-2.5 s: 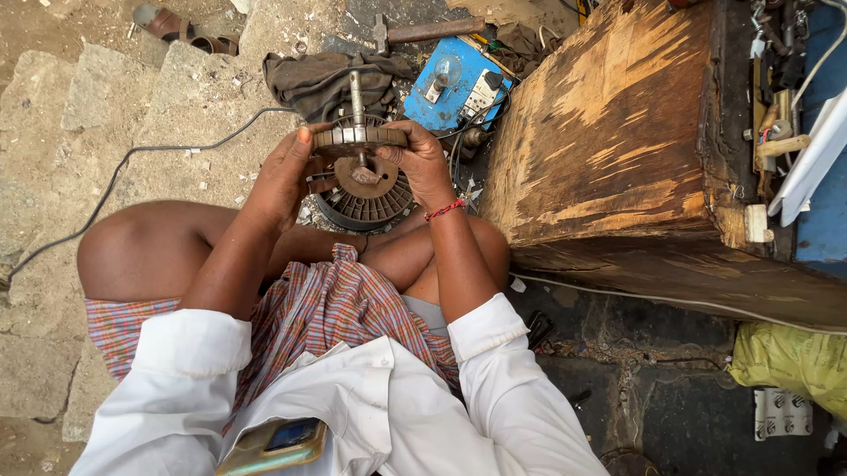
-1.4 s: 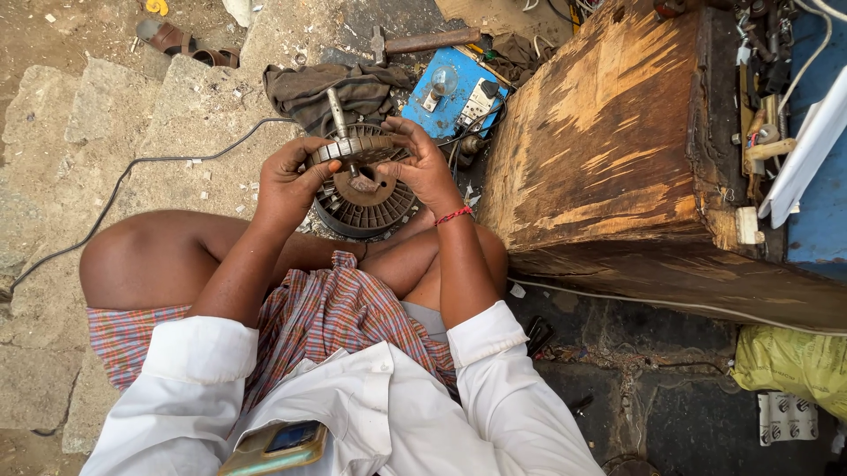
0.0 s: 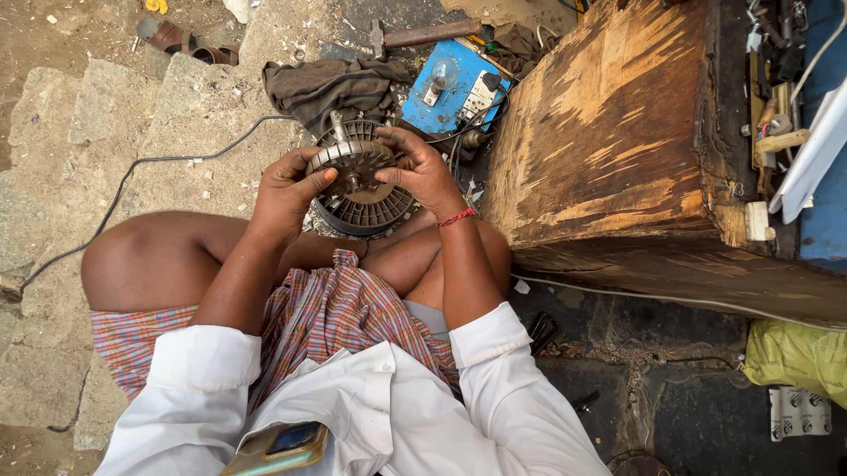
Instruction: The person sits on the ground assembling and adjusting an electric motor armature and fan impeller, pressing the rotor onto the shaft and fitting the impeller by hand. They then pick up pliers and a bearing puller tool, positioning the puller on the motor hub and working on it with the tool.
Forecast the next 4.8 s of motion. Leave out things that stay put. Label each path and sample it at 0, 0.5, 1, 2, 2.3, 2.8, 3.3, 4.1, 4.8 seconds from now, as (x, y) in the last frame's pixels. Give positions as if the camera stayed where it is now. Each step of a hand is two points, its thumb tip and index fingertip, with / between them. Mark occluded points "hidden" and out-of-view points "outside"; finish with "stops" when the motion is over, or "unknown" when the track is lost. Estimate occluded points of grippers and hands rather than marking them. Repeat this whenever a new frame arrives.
slotted metal motor armature with shaft: (351, 161) (353, 168) (360, 169) (341, 153) (338, 147) (347, 148) (345, 157) (348, 159) (350, 164)
left hand: (332, 174)/(331, 158) (331, 172)/(328, 159) (346, 189)/(342, 164) (318, 169)/(312, 149) (314, 169)/(309, 151) (330, 173)/(329, 155) (323, 178)/(320, 167) (318, 186)/(325, 156) (328, 197)/(337, 170)
right hand: (376, 176)/(378, 133) (381, 170)/(377, 152) (385, 172)/(380, 155) (364, 167)/(361, 148) (364, 160)/(360, 144) (376, 153)/(373, 126) (368, 150)/(371, 107) (367, 159)/(371, 126) (373, 160)/(375, 136)

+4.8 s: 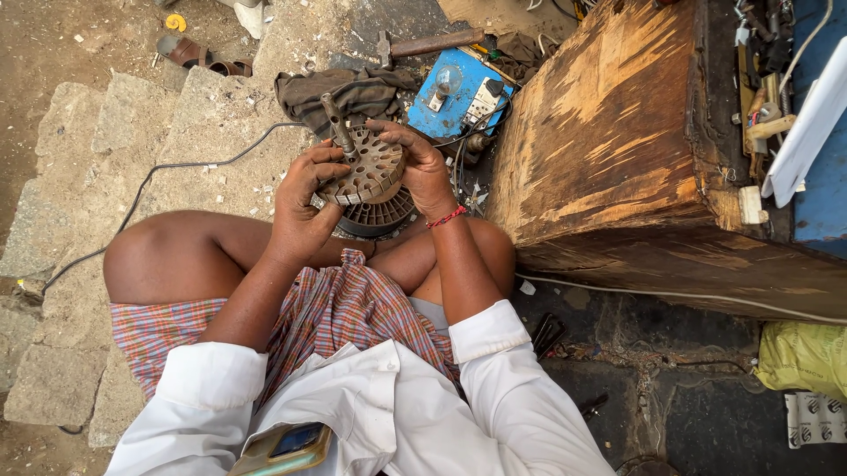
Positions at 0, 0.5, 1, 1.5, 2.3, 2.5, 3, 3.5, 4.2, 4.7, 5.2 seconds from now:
slotted metal motor armature with shaft: (357, 167) (352, 163) (347, 151) (354, 155) (350, 156) (347, 156) (344, 151) (347, 153) (330, 167) (342, 175) (343, 173)
left hand: (336, 199)/(345, 172) (339, 190)/(338, 169) (330, 176)/(324, 156) (334, 174)/(321, 159) (338, 174)/(331, 155) (338, 177)/(332, 158) (329, 173)/(323, 155) (334, 172)/(327, 151) (326, 186)/(317, 168) (337, 192)/(331, 174) (338, 190)/(334, 172)
right hand: (380, 164)/(382, 139) (374, 163)/(377, 131) (378, 155)/(388, 113) (383, 160)/(384, 136) (377, 160)/(380, 137) (375, 160)/(376, 138) (374, 160)/(375, 122) (375, 162)/(373, 139) (356, 168)/(351, 135) (372, 182)/(364, 149) (375, 176)/(368, 149)

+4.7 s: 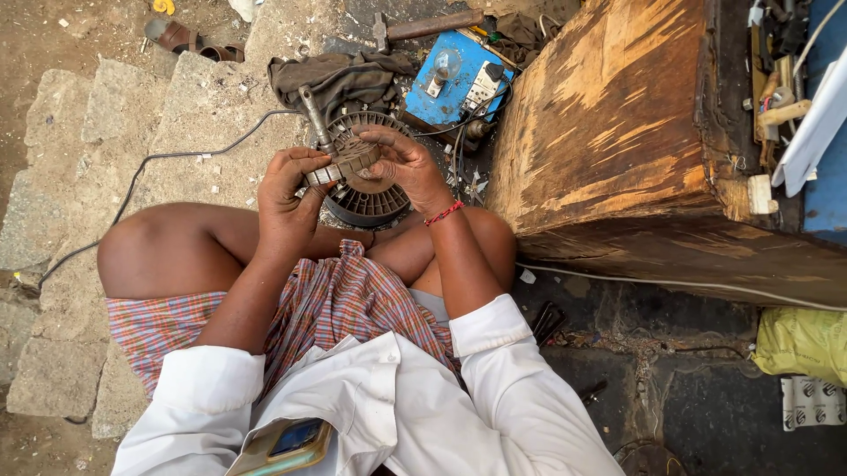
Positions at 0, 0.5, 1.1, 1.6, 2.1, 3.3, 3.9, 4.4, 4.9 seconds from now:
slotted metal motor armature with shaft: (339, 164) (340, 161) (339, 162) (333, 162) (344, 151) (352, 132) (342, 125) (346, 130) (345, 134)
left hand: (334, 182)/(328, 163) (335, 179)/(331, 161) (328, 188)/(335, 167) (329, 195)/(337, 173) (339, 168)/(334, 151) (346, 149)/(338, 140) (321, 139)/(309, 130) (323, 145)/(313, 134) (327, 145)/(318, 133)
right hand: (370, 170)/(361, 137) (373, 165)/(365, 137) (370, 171)/(365, 140) (364, 180)/(361, 151) (369, 152)/(365, 125) (381, 135)/(387, 104) (363, 143)/(355, 126) (371, 146)/(369, 129) (376, 147)/(374, 119)

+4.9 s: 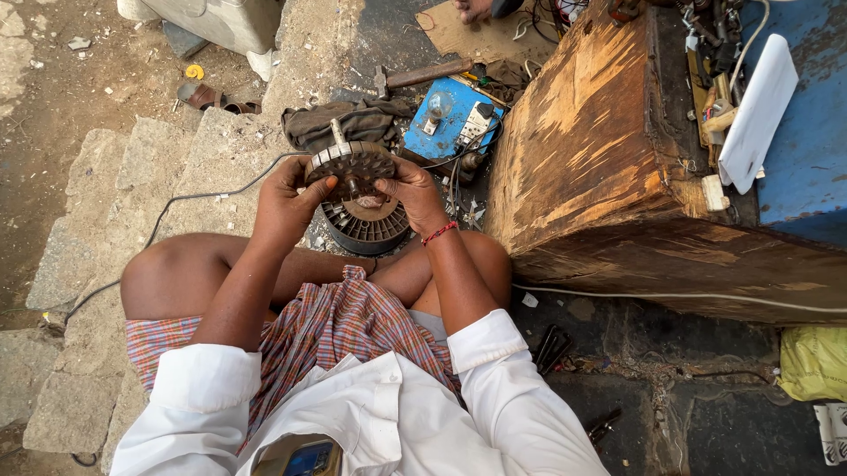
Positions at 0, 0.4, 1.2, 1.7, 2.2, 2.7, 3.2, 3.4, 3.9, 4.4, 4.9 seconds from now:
slotted metal motor armature with shaft: (349, 171) (343, 179) (339, 188) (326, 189) (336, 187) (335, 199) (322, 197) (324, 197) (327, 195) (334, 187) (329, 196)
left hand: (333, 181)/(324, 171) (328, 186)/(319, 174) (318, 200)/(313, 192) (304, 201)/(296, 195) (321, 201)/(316, 185) (321, 209)/(319, 196) (302, 209)/(299, 195) (305, 208)/(300, 191) (310, 205)/(305, 189) (317, 198)/(313, 181) (307, 195)/(301, 171)
right hand: (379, 182)/(376, 157) (375, 186)/(371, 163) (368, 189)/(364, 163) (349, 199)/(343, 180) (360, 198)/(353, 170) (359, 206)/(352, 177) (358, 208)/(351, 175) (349, 213)/(342, 178) (354, 193)/(348, 173) (355, 203)/(352, 178) (381, 199)/(353, 179)

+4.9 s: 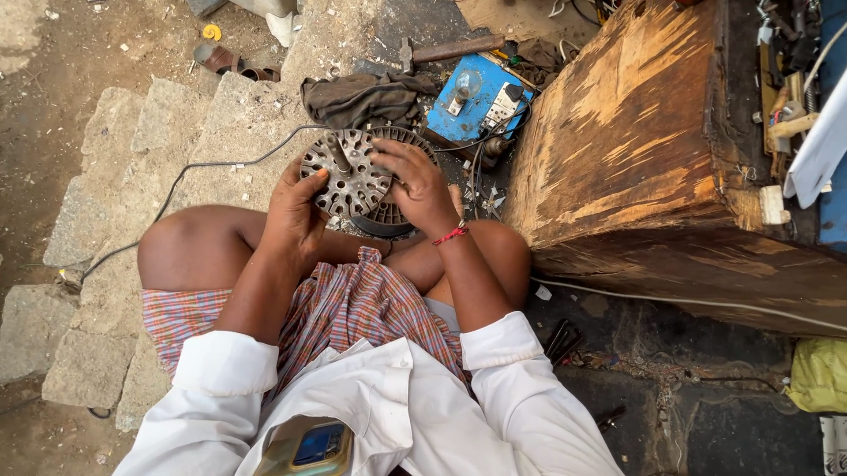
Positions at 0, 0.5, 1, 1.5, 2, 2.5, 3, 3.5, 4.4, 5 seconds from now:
slotted metal motor armature with shaft: (347, 173) (361, 186) (372, 194) (371, 196) (372, 198) (425, 162) (405, 169) (358, 166) (411, 179) (408, 175)
small piece of sandpaper: hidden hidden hidden hidden hidden hidden hidden (402, 187) (464, 156) hidden
left hand: (325, 171)/(320, 145) (349, 192)/(333, 160) (323, 175)/(338, 176) (326, 180)/(341, 180) (334, 174)/(347, 178) (357, 161)/(367, 163) (374, 171)/(374, 168) (314, 152)/(333, 159) (399, 156)/(396, 174) (413, 213)/(393, 158)
right hand: (400, 179)/(373, 157) (377, 188)/(382, 157) (395, 175)/(389, 163) (398, 172)/(389, 169) (397, 172)/(389, 168) (457, 138)/(449, 140) (433, 144)/(429, 147) (414, 161)/(409, 156) (470, 159)/(478, 155) (446, 180)/(433, 176)

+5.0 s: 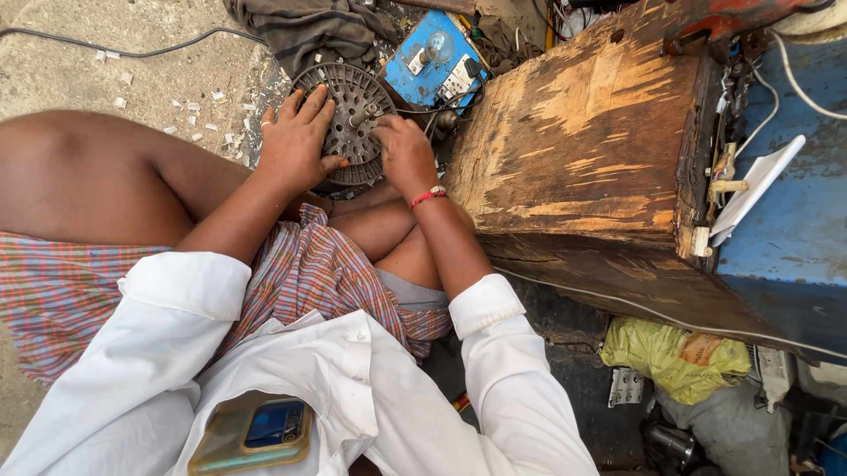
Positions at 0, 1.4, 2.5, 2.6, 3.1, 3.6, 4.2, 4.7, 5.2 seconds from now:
slotted metal motor armature with shaft: (344, 124) (342, 123) (335, 127) (340, 127) (340, 128) (340, 127) (343, 132) (338, 143) (331, 136)
left hand: (343, 167)/(330, 100) (321, 167)/(326, 107) (305, 169)/(318, 103) (307, 168)/(319, 102) (301, 158)/(316, 97) (300, 155)/(314, 96) (339, 170)/(300, 113) (344, 189)/(299, 120) (312, 175)/(290, 114)
right hand: (386, 140)/(372, 132) (358, 157)/(345, 151) (321, 158)/(317, 152) (319, 161)/(312, 152) (322, 157)/(309, 145) (318, 154)/(308, 146) (387, 123)/(383, 112) (341, 118)/(332, 110) (343, 122)/(339, 115)

